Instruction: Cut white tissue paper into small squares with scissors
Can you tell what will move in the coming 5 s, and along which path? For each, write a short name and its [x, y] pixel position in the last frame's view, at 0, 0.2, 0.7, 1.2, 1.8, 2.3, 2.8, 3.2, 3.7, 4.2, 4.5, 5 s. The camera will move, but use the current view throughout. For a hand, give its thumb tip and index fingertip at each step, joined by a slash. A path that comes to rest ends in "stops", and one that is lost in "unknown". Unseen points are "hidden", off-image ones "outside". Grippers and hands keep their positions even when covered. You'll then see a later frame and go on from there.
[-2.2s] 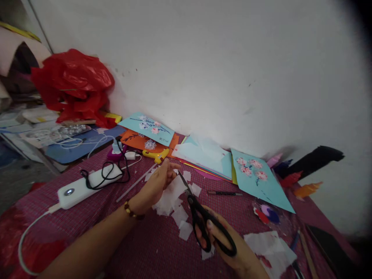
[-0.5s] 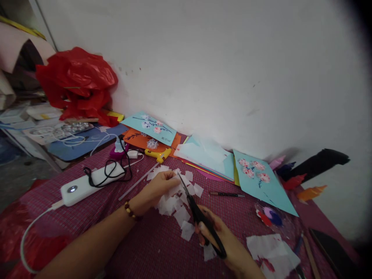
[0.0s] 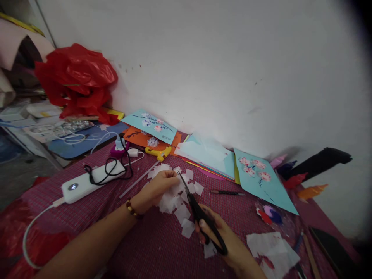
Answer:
black-handled scissors: [198, 212] [197, 212] [200, 209] [195, 217] [193, 217] [194, 217] [221, 198] [218, 198] [221, 196] [216, 198] stops
small bunch of white tissue squares: hidden hidden hidden hidden hidden hidden [187, 224] [187, 224] [187, 224] [187, 224] [187, 224] [209, 242]
left hand: [182, 183]/[178, 184] [181, 182]/[177, 184] [174, 175]/[172, 177] [177, 174]/[173, 176] [180, 180]/[174, 183] [176, 172]/[173, 174] [168, 164]/[168, 167] [181, 179]/[182, 181] [196, 193]/[193, 189] [196, 189]/[192, 194] [206, 216]/[195, 224] [216, 240]/[200, 246]
right hand: [199, 220]/[190, 212] [196, 220]/[192, 216] [200, 217]/[193, 215] [191, 228]/[185, 216] [188, 227]/[185, 217] [190, 234]/[186, 211] [219, 206]/[217, 198] [221, 210]/[219, 196] [223, 206]/[223, 194] [219, 208]/[218, 196] stops

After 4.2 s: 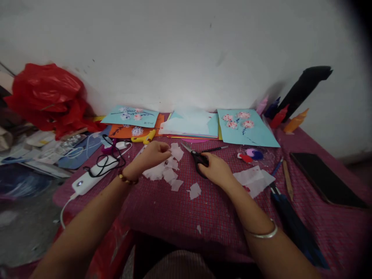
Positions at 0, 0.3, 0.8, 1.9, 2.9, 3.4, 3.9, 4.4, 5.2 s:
small bunch of white tissue squares: [175, 183] [175, 183] [194, 190] [190, 192] stops
left hand: [171, 155]/[168, 160] [182, 171]/[174, 180] [193, 186]/[181, 193] [167, 182]/[170, 183] [170, 170]/[170, 172] [166, 153]/[168, 156] [174, 161]/[174, 164] [172, 177]/[185, 171] [145, 152]/[149, 149]

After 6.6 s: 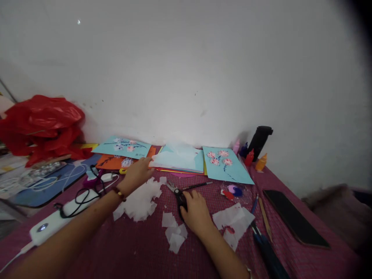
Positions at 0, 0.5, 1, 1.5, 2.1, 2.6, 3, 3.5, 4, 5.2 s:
large white tissue sheet with red stain: [179, 152] [179, 152] [179, 152] [185, 148] [174, 141] [176, 162] [163, 230] outside outside outside
left hand: [151, 168]/[152, 162] [176, 165]/[179, 164] [176, 156]/[175, 154] [177, 143]/[180, 143] [168, 134]/[169, 134] [172, 159]/[178, 168] [156, 209]/[164, 207] [142, 243]/[147, 233] outside [108, 242]/[119, 238]
right hand: [183, 206]/[182, 194] [188, 208]/[183, 195] [188, 209]/[183, 196] [187, 210]/[182, 198] [188, 205]/[182, 195] [197, 182]/[188, 178] [190, 197]/[184, 188] [175, 247]/[175, 212] outside/[180, 219] outside

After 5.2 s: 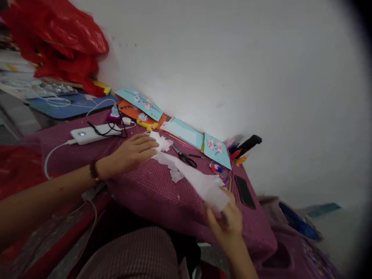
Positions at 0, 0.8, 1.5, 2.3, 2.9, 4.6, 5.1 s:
large white tissue sheet with red stain: [196, 178] [161, 197] [164, 233] [189, 246] [192, 182] [181, 148] [168, 153]
left hand: [150, 154]/[154, 156] [145, 194]/[155, 193] [169, 225]/[151, 239] [197, 218]/[180, 225] [180, 180]/[178, 182] [169, 133]/[167, 135] [163, 154]/[160, 154]
right hand: [206, 203]/[207, 195] [182, 222]/[173, 211] [216, 224]/[197, 201] [198, 224]/[205, 223] [204, 171]/[201, 179] [210, 146]/[201, 148] [189, 152]/[185, 157]

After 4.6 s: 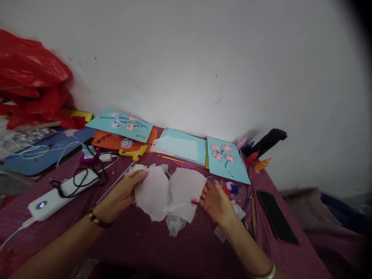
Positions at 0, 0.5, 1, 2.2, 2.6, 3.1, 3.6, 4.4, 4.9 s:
large white tissue sheet with red stain: [171, 192] [156, 200] [162, 195] [200, 227] [217, 219] [228, 222] [226, 228] [158, 223] [105, 219]
plain white tissue piece: hidden hidden hidden hidden [162, 210] [112, 155] [151, 154] [141, 154] [141, 154]
left hand: [152, 175]/[151, 174] [147, 210]/[147, 203] [130, 205]/[128, 216] [156, 200]/[154, 207] [148, 197]/[147, 201] [113, 158]/[114, 156] [154, 157]/[152, 158] unknown
right hand: [213, 179]/[201, 179] [186, 188]/[183, 194] [197, 192]/[196, 189] [228, 216]/[226, 210] [233, 213]/[233, 206] [241, 215]/[241, 207] [233, 218]/[231, 213] [192, 202]/[188, 193] [183, 231]/[164, 215]

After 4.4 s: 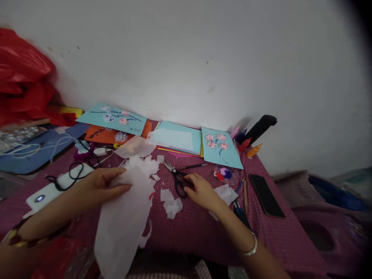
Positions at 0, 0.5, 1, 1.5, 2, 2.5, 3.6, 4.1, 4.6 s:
black-handled scissors: [177, 176] [177, 176] [177, 176] [177, 176] [177, 177] [205, 221] [213, 237] [213, 231] [214, 231]
large white tissue sheet with red stain: [155, 206] [103, 205] [98, 215] [94, 225] [92, 190] [144, 165] [171, 205] stops
small bunch of white tissue squares: [171, 205] [168, 203] [171, 201] [182, 158] stops
right hand: [188, 187]/[184, 179] [180, 213]/[161, 200] [174, 200]/[168, 201] [181, 159]/[180, 153] [183, 189]/[180, 177] [205, 236]/[200, 213] [218, 257]/[209, 234] [219, 254]/[208, 234] [221, 255]/[210, 234]

